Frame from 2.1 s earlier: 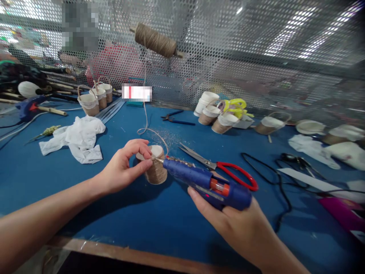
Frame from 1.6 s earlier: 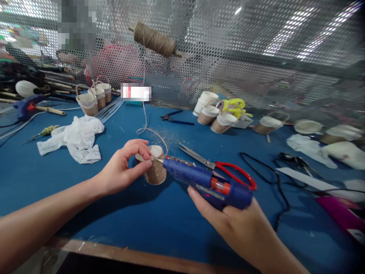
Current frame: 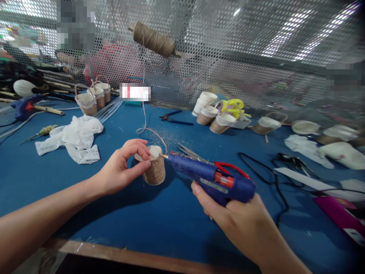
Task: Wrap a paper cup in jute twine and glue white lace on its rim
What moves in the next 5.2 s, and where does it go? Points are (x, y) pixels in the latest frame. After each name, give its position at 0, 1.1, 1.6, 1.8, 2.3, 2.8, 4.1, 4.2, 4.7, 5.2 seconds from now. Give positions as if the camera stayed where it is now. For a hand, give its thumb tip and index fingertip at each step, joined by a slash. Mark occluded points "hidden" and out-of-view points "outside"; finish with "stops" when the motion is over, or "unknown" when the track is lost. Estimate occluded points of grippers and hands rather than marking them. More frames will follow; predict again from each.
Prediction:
twine-wrapped paper cup: (153, 167) (153, 167) (153, 167) (153, 167) (153, 167) (150, 165) (141, 188) (139, 186) (141, 189) (140, 189)
blue hot glue gun: (211, 179) (208, 183) (206, 184) (209, 180) (211, 174) (216, 143) (202, 141) stops
jute twine strand: (149, 129) (149, 129) (149, 129) (149, 129) (149, 129) (149, 129) (150, 141) stops
left hand: (149, 163)/(146, 163) (149, 163)/(146, 163) (148, 162)/(145, 163) (148, 163)/(145, 164) (149, 163)/(145, 164) (146, 158)/(142, 158) (140, 173)/(138, 176) (140, 173)/(137, 175) (141, 178)/(138, 180) (140, 179)/(139, 180)
right hand: (198, 187)/(190, 192) (197, 193)/(182, 196) (200, 195)/(181, 195) (195, 191)/(186, 192) (192, 180)/(194, 186) (202, 148)/(202, 154) (168, 171)/(163, 169) (165, 176)/(162, 174) (165, 175)/(165, 183) (161, 175)/(163, 180)

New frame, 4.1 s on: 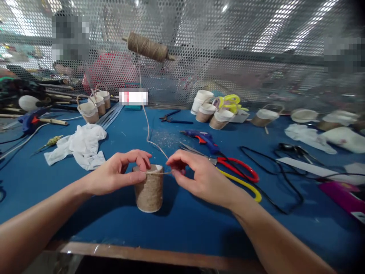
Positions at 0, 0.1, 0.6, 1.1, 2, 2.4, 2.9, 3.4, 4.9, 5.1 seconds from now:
twine-wrapped paper cup: (149, 189) (147, 187) (148, 189) (148, 190) (148, 190) (148, 191) (147, 187) (149, 184) (157, 175) (156, 178)
left hand: (146, 175)/(145, 177) (146, 174)/(144, 177) (148, 179)/(145, 182) (147, 180)/(146, 182) (147, 180)/(146, 183) (146, 183)/(145, 183) (147, 183)/(150, 165) (122, 134)/(119, 155) (139, 158)/(136, 163) (137, 151)/(132, 164)
right hand: (173, 171)/(167, 169) (170, 175)/(167, 174) (170, 175)/(171, 183) (166, 175)/(169, 180) (163, 177)/(167, 181) (163, 175)/(162, 174) (163, 175)/(161, 180) (164, 170)/(164, 174) (170, 165)/(170, 171) (171, 165)/(170, 171)

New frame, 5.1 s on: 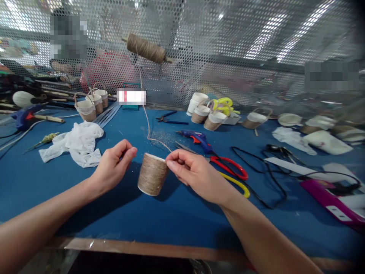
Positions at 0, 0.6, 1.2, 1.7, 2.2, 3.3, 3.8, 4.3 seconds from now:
twine-wrapped paper cup: (152, 174) (153, 174) (153, 174) (149, 177) (147, 176) (147, 172) (149, 164) (142, 163)
jute twine strand: (153, 139) (154, 139) (153, 138) (141, 128) stops
left hand: (135, 148)/(129, 161) (137, 145)/(129, 163) (149, 166)/(149, 154) (155, 169)/(159, 166) (154, 166)/(161, 164) (153, 171)/(155, 161) (154, 181)/(148, 148) (150, 163)/(145, 152)
right hand: (167, 161)/(166, 168) (167, 162)/(166, 167) (166, 162)/(165, 168) (166, 168)/(153, 155) (163, 174)/(150, 155) (179, 147)/(178, 149) (178, 153)/(179, 160) (179, 146)/(187, 168)

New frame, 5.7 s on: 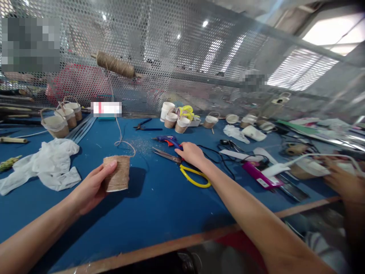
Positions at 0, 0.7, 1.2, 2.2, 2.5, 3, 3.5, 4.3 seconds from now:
twine-wrapped paper cup: (117, 174) (119, 172) (117, 168) (113, 165) (116, 170) (119, 176) (120, 179) (122, 178)
red and yellow scissors: (181, 162) (181, 161) (182, 160) (169, 172) (164, 172) (162, 173) (159, 173) (162, 175)
left hand: (120, 162)/(124, 163) (119, 160)/(126, 163) (111, 152)/(127, 162) (108, 150)/(121, 153) (111, 152)/(127, 160) (115, 155)/(132, 166) (116, 158)/(130, 163) (118, 158)/(131, 164)
right hand: (177, 149)/(179, 145) (188, 171)/(181, 153) (178, 171)/(168, 159) (161, 186)/(159, 167) (155, 187)/(154, 167) (155, 190)/(152, 169) (150, 191)/(151, 169) (152, 186)/(151, 170)

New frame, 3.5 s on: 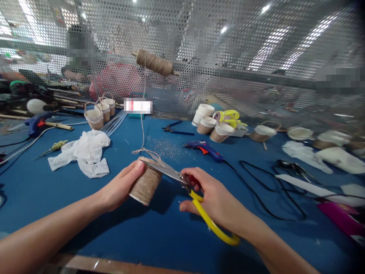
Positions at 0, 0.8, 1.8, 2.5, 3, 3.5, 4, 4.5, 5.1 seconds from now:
twine-wrapped paper cup: (146, 183) (147, 183) (147, 183) (140, 170) (151, 178) (155, 189) (159, 194) (157, 193) (158, 189)
red and yellow scissors: (190, 187) (196, 191) (194, 192) (200, 187) (217, 193) stops
left hand: (145, 160)/(156, 167) (147, 160)/(157, 169) (149, 161)/(158, 169) (140, 158)/(142, 150) (157, 183)/(153, 164) (166, 193)/(159, 174) (170, 193)/(163, 180) (161, 181)/(166, 179) (172, 205)/(163, 176)
right hand: (176, 204)/(179, 179) (180, 200)/(179, 181) (177, 198)/(180, 186) (198, 204)/(193, 183) (199, 185)/(195, 177) (170, 181)/(173, 189) (172, 181)/(175, 191) (180, 173)/(171, 181) (169, 188)/(173, 198)

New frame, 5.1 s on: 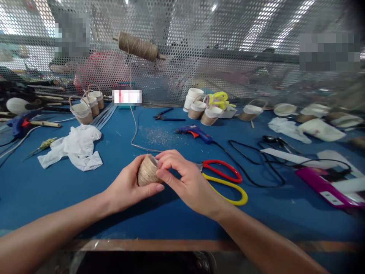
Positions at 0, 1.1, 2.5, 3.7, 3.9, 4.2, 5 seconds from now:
twine-wrapped paper cup: (150, 172) (150, 171) (152, 172) (151, 164) (153, 167) (155, 170) (150, 168)
left hand: (164, 185)/(155, 161) (162, 185)/(155, 160) (161, 185)/(152, 157) (161, 180)/(153, 159) (163, 183)/(157, 160) (162, 174)/(164, 166) (161, 182)/(153, 158)
right hand: (158, 169)/(163, 177) (159, 169)/(162, 172) (164, 163)/(166, 177) (163, 173)/(166, 172) (168, 165)/(173, 176) (179, 153)/(171, 167) (163, 166)/(162, 169)

